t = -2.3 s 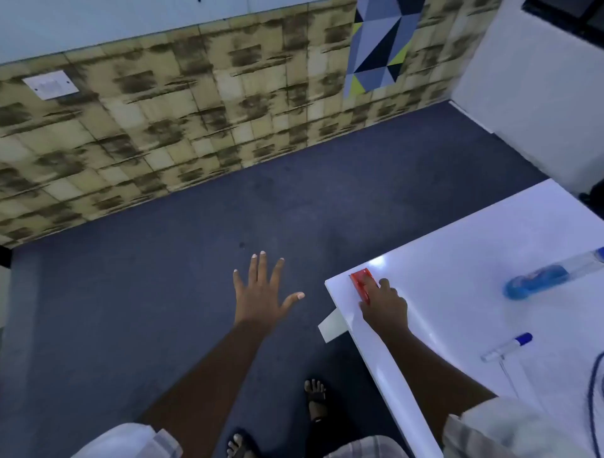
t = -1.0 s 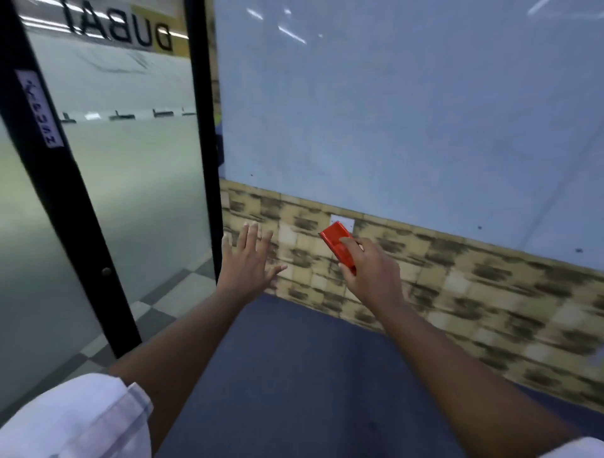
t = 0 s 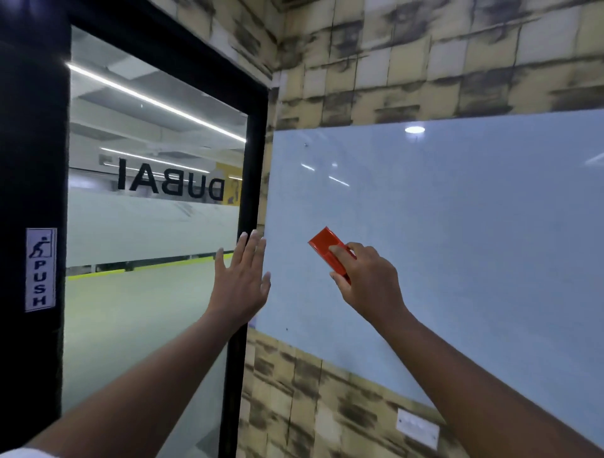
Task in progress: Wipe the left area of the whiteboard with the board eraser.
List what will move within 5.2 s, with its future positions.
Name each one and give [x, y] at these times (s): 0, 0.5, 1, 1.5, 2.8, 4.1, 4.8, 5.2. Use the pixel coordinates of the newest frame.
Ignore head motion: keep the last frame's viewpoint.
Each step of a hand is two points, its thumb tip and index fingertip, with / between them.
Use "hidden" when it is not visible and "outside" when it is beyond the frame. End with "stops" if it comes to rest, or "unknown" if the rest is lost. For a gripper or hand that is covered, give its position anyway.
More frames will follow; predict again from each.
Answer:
red board eraser: [333, 253] [286, 219] [281, 198] [289, 176] [282, 156] [298, 153] [280, 179] [293, 169]
left hand: [262, 271]/[254, 244] [232, 233]/[229, 210] [237, 219]/[237, 202] [257, 202]/[256, 190] [275, 170]/[276, 159] [270, 179]/[270, 169] [269, 184]/[268, 173] [268, 187]/[268, 176]
right hand: [335, 275]/[338, 248] [289, 238]/[291, 218] [283, 213]/[284, 197] [292, 187]/[294, 174] [283, 161]/[285, 152] [299, 159]/[300, 150] [284, 183]/[283, 174] [294, 176]/[295, 165]

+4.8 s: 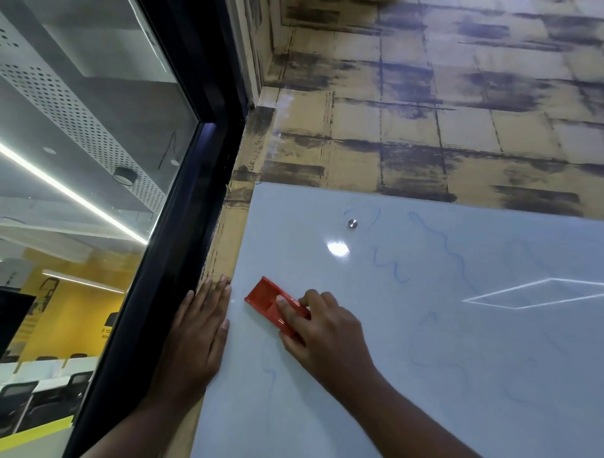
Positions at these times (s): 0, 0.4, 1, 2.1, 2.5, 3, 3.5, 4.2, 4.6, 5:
red board eraser: [279, 309] [323, 282] [302, 327] [335, 344] [255, 426] [330, 377] [251, 411] [281, 413] outside outside
left hand: [222, 319]/[225, 282] [219, 331]/[224, 294] [213, 348]/[219, 310] [201, 379]/[208, 338] [200, 398]/[204, 355] [191, 423]/[197, 379] [190, 427]/[196, 380] [191, 426]/[197, 380] [185, 453]/[191, 401] outside/[180, 444]
right hand: [293, 324]/[291, 295] [323, 304]/[333, 271] [310, 347]/[320, 311] [329, 366]/[356, 330] outside/[273, 402] [326, 399]/[352, 358] [255, 438]/[269, 381] [278, 455]/[296, 401] outside/[319, 432] outside

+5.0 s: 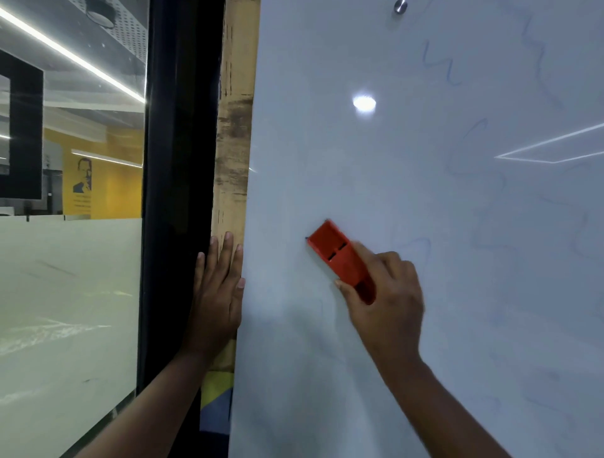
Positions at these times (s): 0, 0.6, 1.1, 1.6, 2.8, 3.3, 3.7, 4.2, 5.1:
red board eraser: [343, 261] [337, 308] [283, 357] [370, 354] [304, 396] [291, 444] [295, 418] outside outside
left hand: [236, 275]/[234, 241] [234, 294]/[232, 258] [233, 313]/[232, 276] [232, 349]/[229, 311] [230, 381]/[227, 340] [227, 384]/[227, 343] [228, 399]/[228, 359] [233, 449]/[229, 374] outside/[251, 409]
right hand: [334, 288]/[353, 248] [344, 334]/[357, 298] [281, 385]/[291, 346] [363, 374]/[386, 345] [300, 434]/[311, 392] outside/[300, 429] [297, 448]/[308, 407] outside outside

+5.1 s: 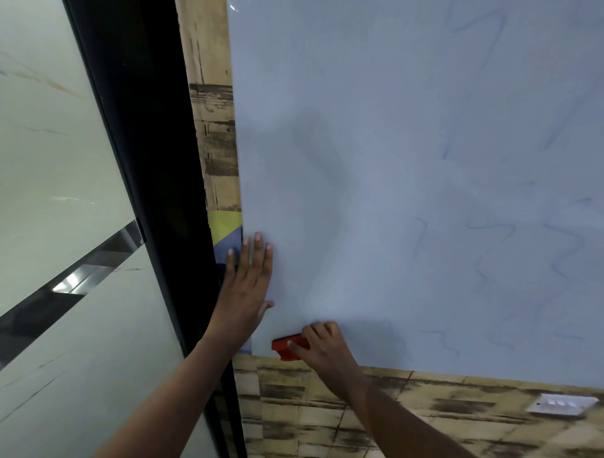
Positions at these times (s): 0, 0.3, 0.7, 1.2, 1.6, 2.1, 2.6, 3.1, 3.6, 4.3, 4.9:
red board eraser: [296, 347] [312, 328] [362, 334] [420, 307] [335, 338] [390, 342] [388, 368] [416, 321] [444, 367] [404, 286] [528, 256]
left hand: [269, 303]/[263, 243] [272, 305]/[269, 247] [271, 304]/[268, 249] [293, 307]/[293, 256] [302, 317]/[298, 255] [310, 319]/[297, 255] [309, 324]/[297, 254] [321, 319]/[314, 263] [348, 321]/[343, 245] [348, 331]/[342, 244] [345, 326]/[343, 249]
right hand: [307, 353]/[294, 343] [321, 339]/[318, 319] [366, 358]/[376, 333] [408, 312]/[431, 318] [320, 340]/[342, 342] [388, 343]/[392, 351] [386, 365]/[385, 372] [419, 320]/[419, 323] [448, 364]/[440, 369] [389, 301]/[422, 277] [525, 252]/[552, 252]

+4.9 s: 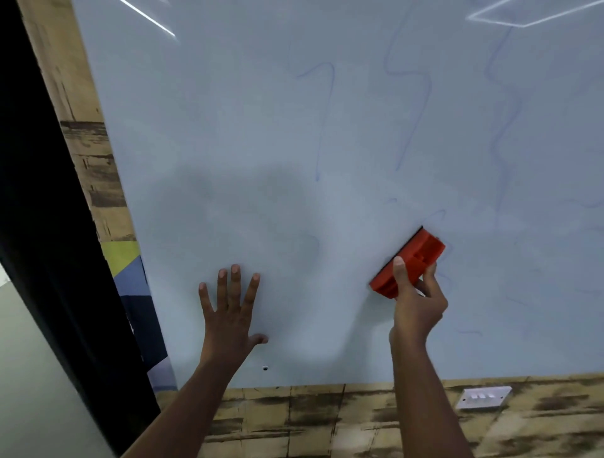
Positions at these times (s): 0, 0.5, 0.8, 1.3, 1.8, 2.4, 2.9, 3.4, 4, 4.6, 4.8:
red board eraser: [408, 263] [267, 276] [295, 243] [430, 186] [261, 192] [456, 127] [273, 108] [338, 48] outside outside outside
left hand: [265, 347]/[251, 270] [255, 304]/[215, 252] [245, 260]/[204, 199] [232, 200]/[203, 151] [231, 202]/[202, 154] [194, 94]/[162, 32] [198, 88]/[166, 22] [196, 91]/[168, 27] outside outside outside
right hand: [401, 259]/[428, 257] [260, 295]/[281, 256] [289, 259]/[315, 220] [421, 182]/[467, 168] [254, 211]/[277, 162] [447, 118]/[499, 100] [260, 127]/[294, 74] [332, 64]/[374, 7] outside outside outside

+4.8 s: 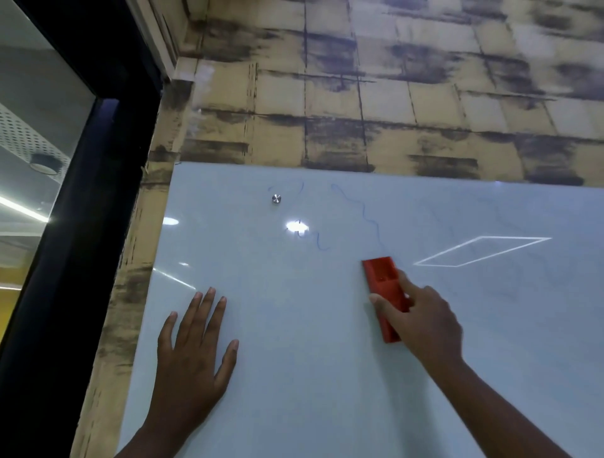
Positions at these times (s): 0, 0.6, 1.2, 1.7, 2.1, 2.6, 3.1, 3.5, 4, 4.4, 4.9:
red board eraser: [387, 297] [333, 246] [318, 211] [272, 182] [325, 172] [337, 231] [370, 221] [387, 203] [375, 213] [468, 221] [384, 258]
left hand: [230, 339]/[219, 300] [243, 275]/[228, 238] [243, 274]/[229, 238] [245, 275]/[230, 240] [243, 275]/[229, 238] [245, 276]/[233, 242] [322, 276]/[309, 240] [334, 271]/[321, 238] [328, 273]/[320, 239] [329, 274]/[319, 240] [330, 278]/[318, 243]
right hand: [378, 293]/[404, 267] [322, 247]/[341, 216] [311, 210]/[325, 180] [277, 184]/[268, 155] [330, 180]/[330, 151] [342, 243]/[339, 211] [372, 228]/[375, 196] [386, 207]/[397, 181] [379, 218]/[386, 186] [459, 218]/[481, 196] [383, 273]/[394, 240]

